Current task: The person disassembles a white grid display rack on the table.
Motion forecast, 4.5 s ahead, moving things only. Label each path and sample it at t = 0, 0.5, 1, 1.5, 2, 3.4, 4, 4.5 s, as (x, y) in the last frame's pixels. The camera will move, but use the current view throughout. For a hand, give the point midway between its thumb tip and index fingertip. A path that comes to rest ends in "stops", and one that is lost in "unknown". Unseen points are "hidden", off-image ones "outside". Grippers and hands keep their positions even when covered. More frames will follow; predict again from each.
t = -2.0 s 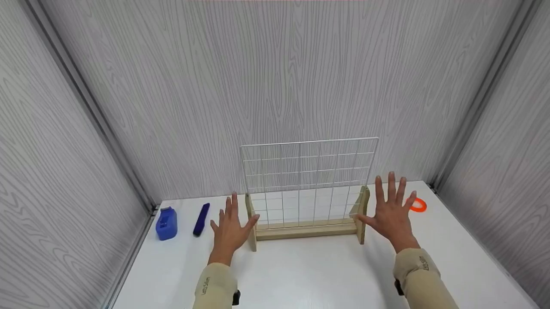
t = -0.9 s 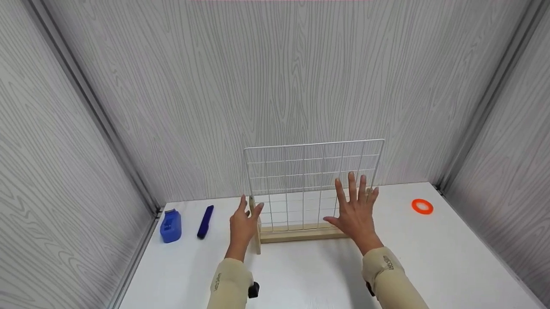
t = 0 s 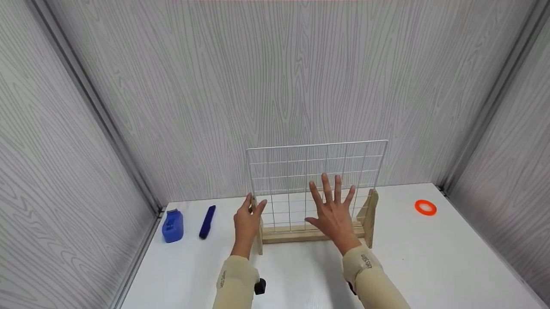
white wire grid panel: (315, 190) (315, 190) (315, 190) (315, 190) (317, 189) (317, 180) (319, 176) (319, 166)
right hand: (304, 198) (295, 192) (295, 188) (294, 182) (294, 182) (295, 174) (296, 169) (295, 161)

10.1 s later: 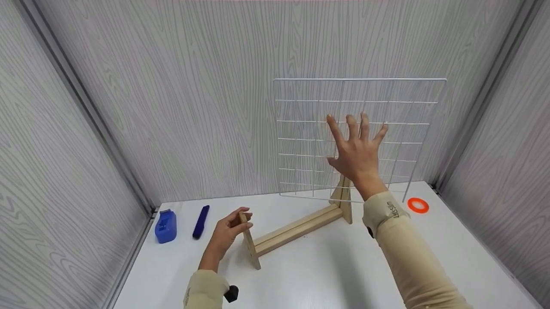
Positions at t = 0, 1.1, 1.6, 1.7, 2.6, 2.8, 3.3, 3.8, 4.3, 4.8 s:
white wire grid panel: (352, 142) (358, 145) (361, 148) (362, 149) (364, 155) (363, 156) (363, 161) (362, 166) (362, 170) (364, 176)
wooden rack stand: (300, 229) (301, 232) (300, 233) (299, 232) (289, 227) (289, 226) (287, 226) (284, 225) stops
left hand: (247, 212) (253, 227) (257, 238) (258, 239) (263, 247) (265, 248) (270, 250) (275, 251) (279, 250) (285, 249)
right hand: (324, 135) (330, 138) (332, 140) (333, 140) (335, 149) (334, 150) (335, 155) (335, 161) (336, 165) (338, 170)

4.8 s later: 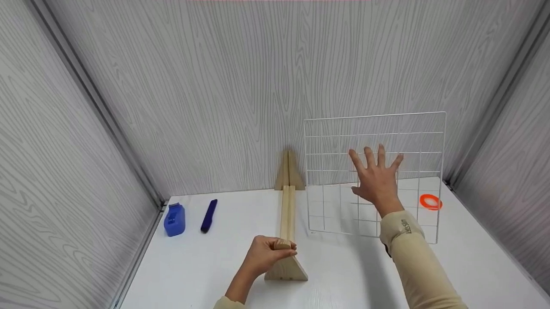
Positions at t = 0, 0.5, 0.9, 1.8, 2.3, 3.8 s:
white wire grid panel: (375, 173) (373, 179) (373, 190) (368, 211) (367, 220) (368, 240)
right hand: (347, 166) (347, 174) (347, 183) (347, 200) (346, 209) (348, 226)

